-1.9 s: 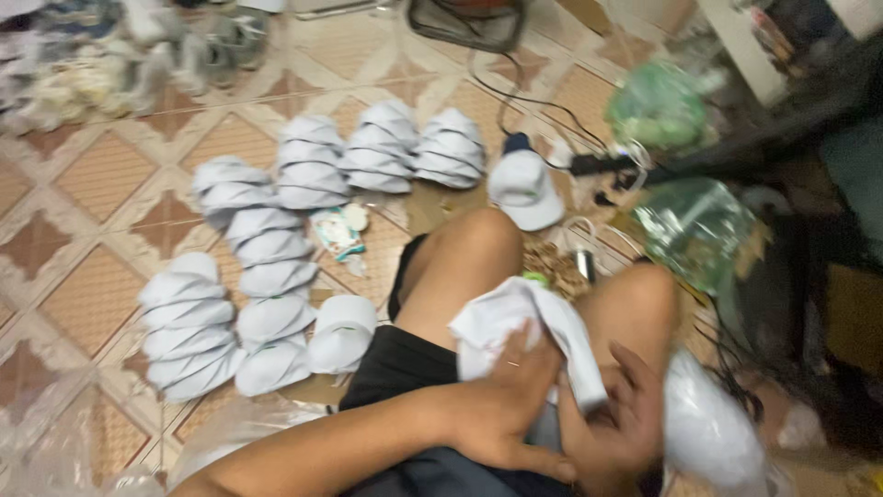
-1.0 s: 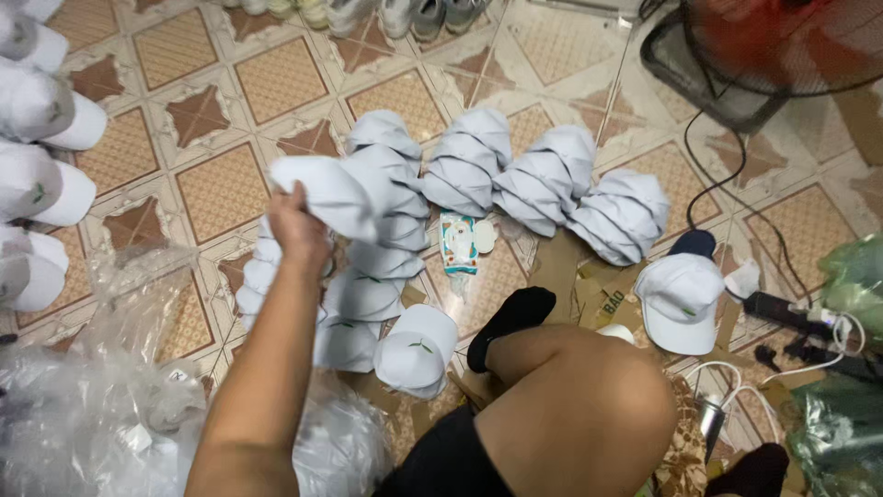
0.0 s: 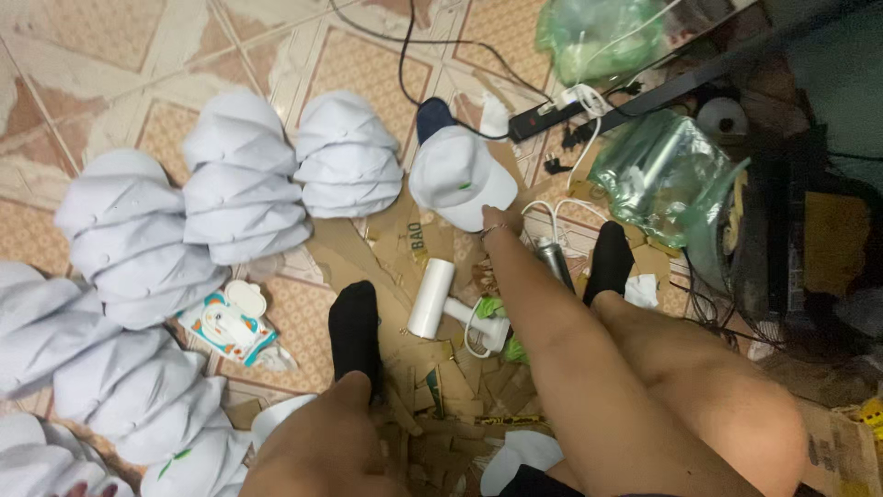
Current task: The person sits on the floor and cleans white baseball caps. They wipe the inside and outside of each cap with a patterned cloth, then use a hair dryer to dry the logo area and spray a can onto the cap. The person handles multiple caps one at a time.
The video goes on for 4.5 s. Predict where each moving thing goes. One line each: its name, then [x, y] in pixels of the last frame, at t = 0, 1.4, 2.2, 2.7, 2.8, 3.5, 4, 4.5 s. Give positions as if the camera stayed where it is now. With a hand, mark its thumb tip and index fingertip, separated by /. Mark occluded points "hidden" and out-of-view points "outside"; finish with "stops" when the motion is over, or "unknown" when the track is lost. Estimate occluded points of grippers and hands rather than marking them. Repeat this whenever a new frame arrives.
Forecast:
white cap with green sprout logo: [461, 177] [504, 301] [527, 258] [652, 446] outside outside outside outside
striped watermelon plush toy: [592, 408] [592, 408] [624, 494] outside outside outside outside outside
right hand: [481, 198]/[492, 201] [603, 204]/[606, 196] [554, 343]/[558, 331] outside outside outside outside outside

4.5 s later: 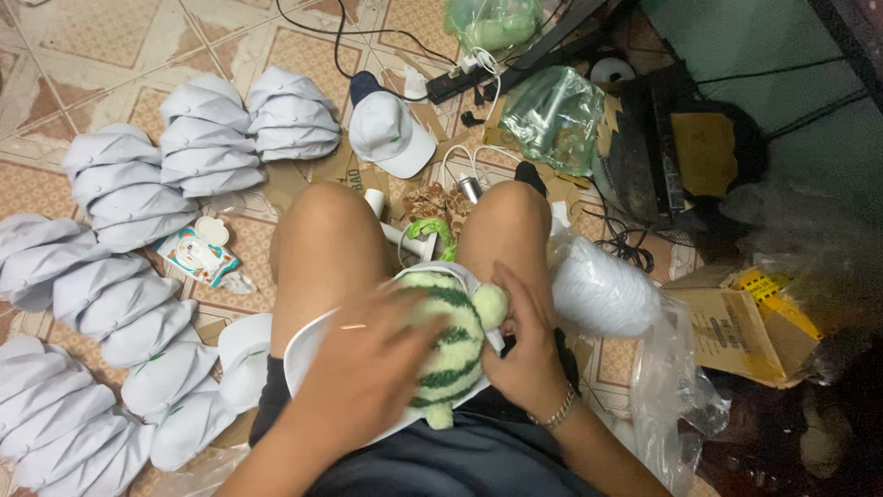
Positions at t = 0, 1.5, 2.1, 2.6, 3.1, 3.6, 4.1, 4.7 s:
white cap with green sprout logo: [386, 356] [335, 167] [362, 188] [389, 435] [382, 405] [382, 393] [383, 399] [374, 386]
striped watermelon plush toy: [435, 338] [354, 143] [387, 164] hidden hidden hidden hidden hidden
brown and green patterned cloth: hidden [465, 217] [496, 152] [439, 354] [434, 334] [438, 318] [445, 354] [419, 347]
left hand: [414, 364]/[429, 314] [292, 171]/[285, 167] [316, 184]/[319, 182] [363, 371]/[367, 356] [366, 365]/[365, 360] [364, 370]/[363, 363] [365, 371]/[358, 369] [366, 399]/[364, 326]
right hand: [484, 337]/[499, 270] [421, 224]/[425, 200] [527, 121]/[509, 125] [397, 401]/[391, 351] [412, 385]/[409, 335] [395, 366]/[393, 336] [451, 407]/[454, 391] [413, 426]/[399, 384]

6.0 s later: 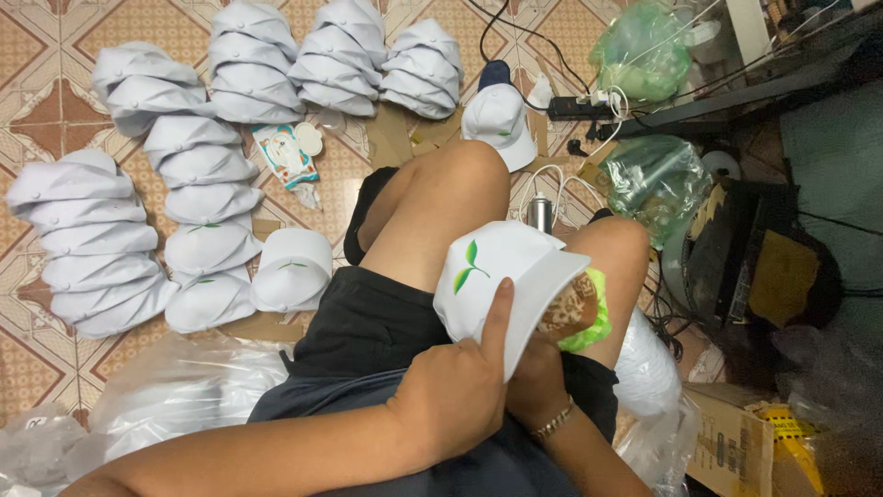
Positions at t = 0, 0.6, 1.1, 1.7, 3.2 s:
white cap with green sprout logo: [505, 290] [480, 298] [494, 289] [484, 292] [491, 364]
striped watermelon plush toy: hidden [514, 364] [557, 313] [550, 315] hidden
brown and green patterned cloth: [573, 311] [540, 330] [504, 338] [525, 293] hidden
left hand: [493, 381]/[490, 283] [472, 370]/[465, 263] [473, 365]/[466, 273] [483, 371]/[473, 271] [423, 403]/[500, 387]
right hand: [484, 346]/[488, 323] [556, 353]/[584, 332] [488, 339]/[492, 318] [473, 332]/[479, 323] [515, 352]/[559, 290]

